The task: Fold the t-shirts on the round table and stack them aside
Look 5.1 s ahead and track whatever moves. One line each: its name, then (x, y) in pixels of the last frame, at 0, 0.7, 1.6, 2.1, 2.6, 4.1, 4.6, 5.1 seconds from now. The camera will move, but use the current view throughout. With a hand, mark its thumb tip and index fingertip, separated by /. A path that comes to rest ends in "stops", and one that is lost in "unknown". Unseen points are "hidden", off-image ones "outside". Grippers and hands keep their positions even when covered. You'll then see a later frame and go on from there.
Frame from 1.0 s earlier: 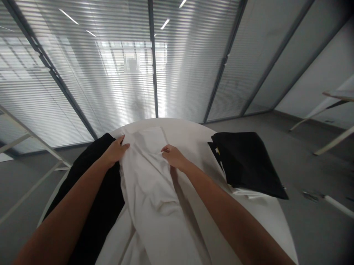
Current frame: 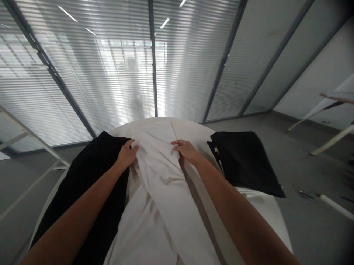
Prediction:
white t-shirt: (159, 190) (164, 187) (160, 184) (165, 185) (166, 181) (166, 184) (169, 195) (170, 208)
left hand: (138, 146)/(135, 140) (152, 163)/(151, 156) (143, 148)/(145, 145) (154, 164)/(157, 154) (155, 160)/(156, 154) (152, 176)/(156, 164) (136, 205)/(141, 187) (131, 229)/(135, 213)
right hand: (175, 149)/(171, 144) (177, 155)/(171, 152) (175, 153)/(175, 152) (179, 147)/(178, 147) (178, 144)/(178, 145) (182, 170)/(176, 152) (202, 186)/(192, 166) unknown

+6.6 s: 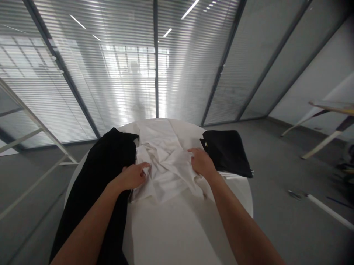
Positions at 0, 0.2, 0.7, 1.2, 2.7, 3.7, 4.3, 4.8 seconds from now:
white t-shirt: (165, 163) (162, 164) (159, 168) (160, 168) (161, 178) (160, 180) (163, 190) (166, 194)
left hand: (144, 176)/(150, 167) (147, 172)/(145, 173) (139, 173)/(134, 177) (156, 159)/(160, 168) (145, 179)/(148, 178) (144, 159)/(141, 158) (146, 160)/(142, 170) (150, 177)/(143, 181)
right hand: (193, 156)/(187, 151) (174, 169)/(172, 164) (178, 174)/(174, 168) (169, 159)/(168, 158) (186, 186)/(185, 182) (176, 162)/(178, 155) (182, 160)/(183, 161) (189, 175)/(186, 176)

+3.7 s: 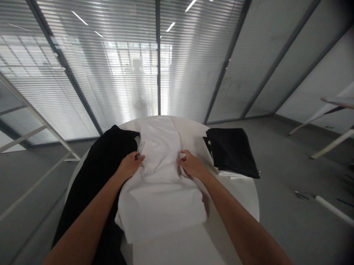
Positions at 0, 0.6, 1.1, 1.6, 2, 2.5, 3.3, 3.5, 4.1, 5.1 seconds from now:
white t-shirt: (160, 178) (163, 189) (166, 193) (165, 193) (169, 194) (168, 185) (168, 181) (167, 176) (166, 176) (166, 180)
left hand: (144, 156)/(141, 156) (146, 158)/(142, 168) (150, 175)/(143, 180) (146, 160)/(144, 157) (146, 165)/(142, 169) (148, 144)/(144, 145) (149, 138)/(147, 135) (148, 132)/(146, 128) (145, 128)/(142, 128) (145, 138)/(148, 136)
right hand: (178, 160)/(180, 153) (183, 158)/(185, 159) (191, 174)/(188, 174) (185, 157)/(185, 151) (187, 160)/(189, 161) (183, 141)/(183, 142) (178, 131)/(178, 131) (182, 126)/(182, 126) (185, 124)/(187, 126) (185, 133)/(190, 133)

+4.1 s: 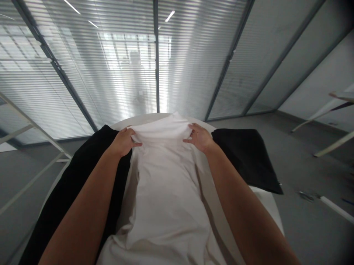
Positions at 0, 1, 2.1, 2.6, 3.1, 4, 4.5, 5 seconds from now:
white t-shirt: (166, 193) (166, 198) stops
left hand: (139, 131)/(135, 131) (140, 143)/(143, 140) (145, 141)/(141, 143) (144, 142)/(142, 137) (162, 148)/(162, 140) (142, 139)/(140, 134) (145, 145)/(138, 148) (148, 143)/(143, 144)
right hand: (189, 126)/(192, 127) (189, 137)/(196, 137) (184, 145)/(183, 142) (185, 141)/(184, 138) (165, 145)/(165, 138) (183, 141)/(187, 138) (183, 138)/(185, 138) (184, 140)/(185, 141)

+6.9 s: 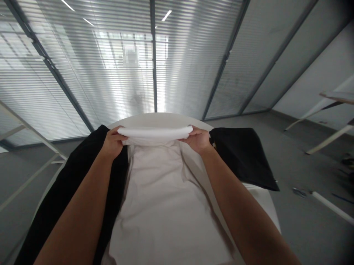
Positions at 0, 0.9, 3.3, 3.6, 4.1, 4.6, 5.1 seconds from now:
white t-shirt: (161, 195) (164, 202) (158, 177) (158, 177) (157, 175) (159, 177) (159, 172)
left hand: (128, 136)/(128, 134) (145, 141)/(139, 146) (131, 128)/(133, 127) (130, 128)/(131, 127) (125, 130)/(127, 129) (137, 140)/(131, 141) (138, 136)/(134, 131)
right hand: (189, 132)/(183, 129) (179, 138)/(182, 141) unknown

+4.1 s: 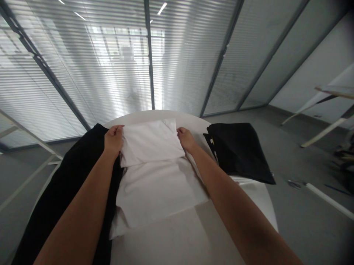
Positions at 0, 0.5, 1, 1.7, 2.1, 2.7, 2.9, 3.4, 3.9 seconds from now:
white t-shirt: (156, 172) (158, 175) (157, 170) (157, 166) (157, 165) (160, 156) (159, 152) (163, 144) (163, 145)
left hand: (121, 128)/(124, 127) (134, 138)/(129, 139) (135, 134)/(131, 129) (134, 135)/(133, 125) (133, 135)/(133, 128) (134, 133)/(134, 124) (135, 135)/(135, 125) (143, 141)/(142, 133) (145, 145)/(141, 146)
right hand: (177, 131)/(175, 134) (172, 132)/(172, 132) (172, 138)/(173, 132) (179, 133)/(171, 128) (173, 128)/(171, 123) (180, 118)/(180, 121) (182, 116)/(181, 117) (193, 123)/(190, 120) (191, 125)/(189, 122)

